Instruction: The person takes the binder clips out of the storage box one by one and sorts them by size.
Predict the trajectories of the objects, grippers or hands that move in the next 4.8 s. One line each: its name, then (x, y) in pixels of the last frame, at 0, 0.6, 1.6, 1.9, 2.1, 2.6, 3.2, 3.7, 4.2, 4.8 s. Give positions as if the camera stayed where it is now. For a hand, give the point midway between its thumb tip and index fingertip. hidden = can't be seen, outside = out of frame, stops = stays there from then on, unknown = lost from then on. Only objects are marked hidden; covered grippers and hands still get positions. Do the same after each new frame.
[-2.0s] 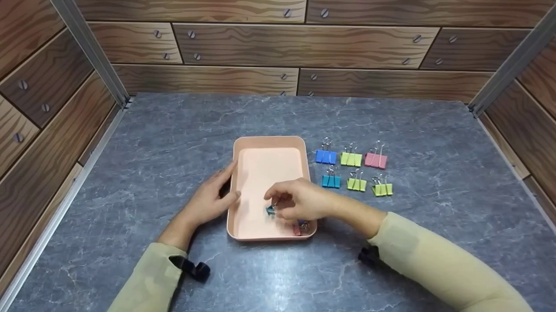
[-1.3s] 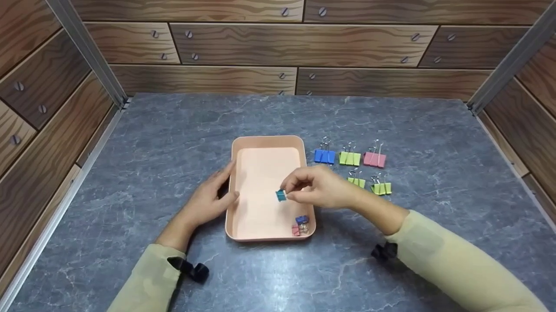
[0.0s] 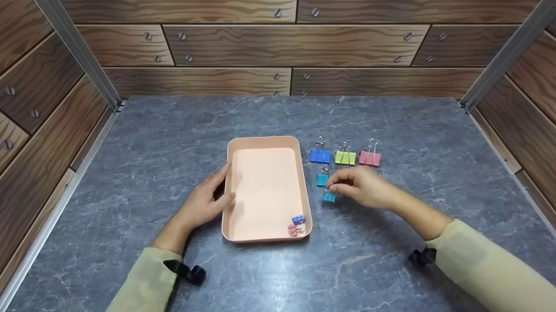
right hand: (335, 193) (332, 198) (324, 194) (309, 209) (306, 216) (305, 222) (303, 221) (298, 217) stops

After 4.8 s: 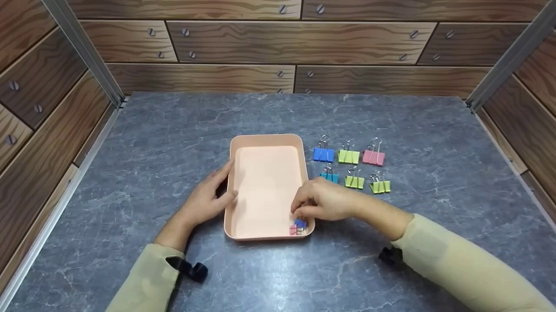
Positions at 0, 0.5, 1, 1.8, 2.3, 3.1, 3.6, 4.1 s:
small blue binder clip: (300, 223) (300, 222) (304, 201) (344, 194) (351, 203) stops
right hand: (302, 217) (304, 218) (311, 198) (349, 188) (356, 196) (359, 199) (352, 191) (316, 211)

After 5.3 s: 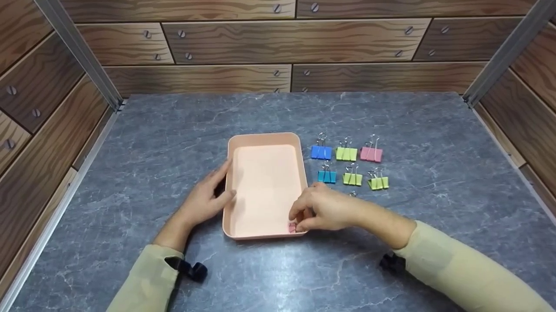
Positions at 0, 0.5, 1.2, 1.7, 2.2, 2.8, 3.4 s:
small pink binder clip: (292, 228) (292, 228) (291, 226) (288, 215) (325, 188) (373, 198) (377, 205)
right hand: (302, 229) (302, 230) (299, 228) (297, 214) (333, 187) (378, 195) (380, 200)

